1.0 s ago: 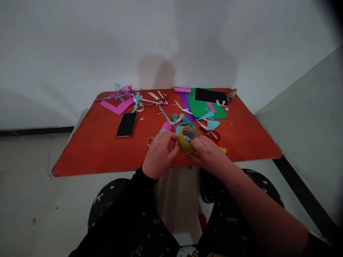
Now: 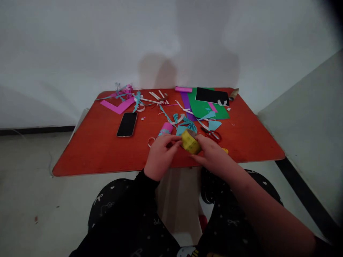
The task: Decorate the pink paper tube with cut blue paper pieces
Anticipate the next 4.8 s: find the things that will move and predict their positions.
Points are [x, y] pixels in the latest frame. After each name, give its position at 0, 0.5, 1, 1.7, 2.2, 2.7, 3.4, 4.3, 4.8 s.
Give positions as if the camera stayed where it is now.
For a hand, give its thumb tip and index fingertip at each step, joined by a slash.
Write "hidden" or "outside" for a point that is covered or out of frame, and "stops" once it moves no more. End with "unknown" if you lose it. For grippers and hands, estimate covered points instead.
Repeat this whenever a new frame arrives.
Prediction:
yellowish tape roll: [191, 142] [188, 144] [189, 149] [191, 170] [191, 179] [184, 181] [183, 177] stops
left hand: [180, 142]/[182, 140] [177, 139]/[179, 140] [180, 144]/[180, 145] [186, 161]/[182, 163] [188, 172]/[187, 173] [182, 163]/[180, 165] [186, 158]/[182, 151] [176, 153]/[181, 147] [180, 178]/[180, 177]
right hand: [190, 154]/[190, 144] [188, 155]/[189, 147] [187, 160]/[189, 150] [186, 179]/[191, 168] [183, 184]/[190, 177] [180, 189]/[183, 185] [181, 184]/[182, 182] [182, 183]/[182, 180] [182, 183]/[182, 183]

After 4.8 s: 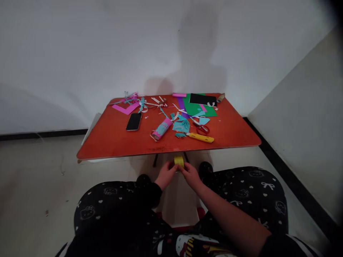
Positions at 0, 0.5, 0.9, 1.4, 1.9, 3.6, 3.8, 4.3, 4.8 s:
yellowish tape roll: [179, 162] [178, 166] [178, 167] [178, 168] [180, 174] [179, 184] [180, 185] [179, 190] [151, 136]
yellow utility knife: [200, 137] [200, 137] [200, 137] [200, 137] [197, 137] [186, 180] [188, 180] [204, 177] [202, 173]
clear tape strip: hidden [179, 154] [179, 156] [179, 156] [180, 159] [179, 163] [178, 164] [177, 166] hidden
left hand: [177, 162]/[176, 163] [179, 165]/[181, 163] [180, 168]/[181, 167] [179, 168]/[180, 168] [182, 175]/[182, 175] [179, 180]/[181, 183] [181, 179]/[181, 185] [182, 187]/[181, 193] [145, 138]/[143, 148]
right hand: [178, 166]/[179, 168] [177, 167]/[177, 167] [178, 168]/[177, 169] [182, 167]/[185, 171] [200, 141]/[200, 134] [191, 184]/[192, 182] [193, 184]/[194, 183] [207, 180]/[209, 180] [206, 179]/[206, 178]

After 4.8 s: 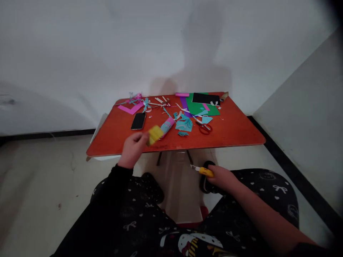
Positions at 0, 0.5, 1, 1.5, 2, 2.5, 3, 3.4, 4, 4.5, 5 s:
yellowish tape roll: [155, 134] [146, 131] stops
yellow utility knife: [205, 171] [201, 172] [202, 173] [204, 175] [203, 182] [197, 190] [194, 188] [197, 187] [204, 184] [196, 189] [191, 187]
left hand: [149, 136]/[147, 146] [151, 141]/[149, 138] [182, 160]/[178, 159] [185, 179]/[183, 178] [183, 189]/[180, 190] [181, 190]/[181, 191] [181, 190]/[181, 193] [182, 190]/[181, 193] [179, 188]/[176, 193] [183, 188]/[177, 192] [182, 189]/[177, 192]
right hand: [208, 178]/[209, 176] [200, 176]/[196, 172] [201, 177]/[197, 173] [203, 180]/[202, 179] [204, 189]/[208, 189] [197, 196]/[204, 196] [194, 194]/[202, 195] [198, 193]/[205, 194] [205, 190]/[212, 194] [197, 194]/[204, 197] [192, 193]/[199, 194]

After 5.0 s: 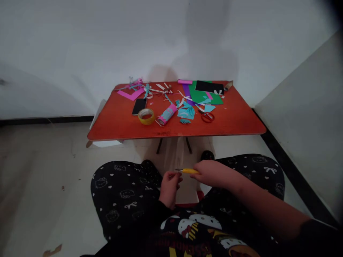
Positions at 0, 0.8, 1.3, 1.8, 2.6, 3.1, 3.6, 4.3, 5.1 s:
yellow utility knife: [190, 171] [202, 167] [195, 167] [200, 130] [187, 128] [184, 124] [181, 129] [195, 160] [204, 160]
clear tape strip: [180, 152] [180, 173] [183, 170] [188, 154] [186, 150] [183, 146] [184, 148] [184, 143] [184, 142]
left hand: [181, 172]/[176, 175] [183, 174]/[177, 177] [187, 177]/[181, 180] [188, 173]/[182, 177] [189, 164]/[185, 168] [186, 160]/[182, 164] stops
right hand: [191, 175]/[198, 176] [202, 170]/[207, 174] [189, 162]/[190, 167] [190, 138]/[194, 136] [187, 133]/[187, 129] [184, 129]/[183, 124] [183, 133]/[186, 128] [195, 162]/[202, 164] [202, 162]/[212, 165]

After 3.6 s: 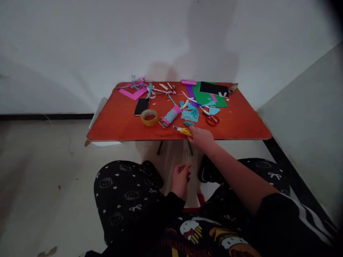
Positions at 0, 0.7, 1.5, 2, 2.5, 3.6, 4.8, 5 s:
yellow utility knife: [185, 131] [199, 165] [209, 164] [208, 149] [230, 136] stops
clear tape strip: [187, 151] [188, 146] [188, 145] [186, 136] stops
left hand: [191, 164]/[186, 166] [188, 163]/[185, 166] [188, 163]/[185, 167] [190, 167]/[187, 171] [178, 148]/[184, 149] [193, 98]/[192, 93] [184, 124]/[184, 125] [184, 122]/[183, 124]
right hand: [187, 135]/[190, 131] [199, 166]/[206, 169] [207, 167]/[216, 170] [207, 151]/[209, 151] [205, 134]/[203, 134] [215, 98]/[213, 102] [193, 109]/[194, 99] [192, 113]/[192, 102]

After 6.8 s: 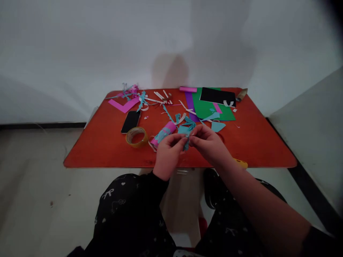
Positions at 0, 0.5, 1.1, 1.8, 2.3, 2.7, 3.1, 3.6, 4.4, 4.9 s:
left hand: [188, 138]/[186, 138] [192, 140]/[191, 137] [188, 139]/[188, 138] [188, 139]/[186, 139] [188, 141]/[187, 140] [187, 140]/[186, 138] [188, 138]/[184, 138] [189, 138]/[185, 137] [186, 136]/[175, 134] [187, 136]/[177, 136]
right hand: [188, 137]/[194, 136] [189, 136]/[196, 135] [189, 138]/[195, 134] [189, 141]/[195, 136] [188, 141]/[194, 136] [187, 141]/[194, 137] [185, 142]/[192, 135] [188, 136]/[193, 134] [191, 134]/[197, 118] [190, 137]/[187, 137]

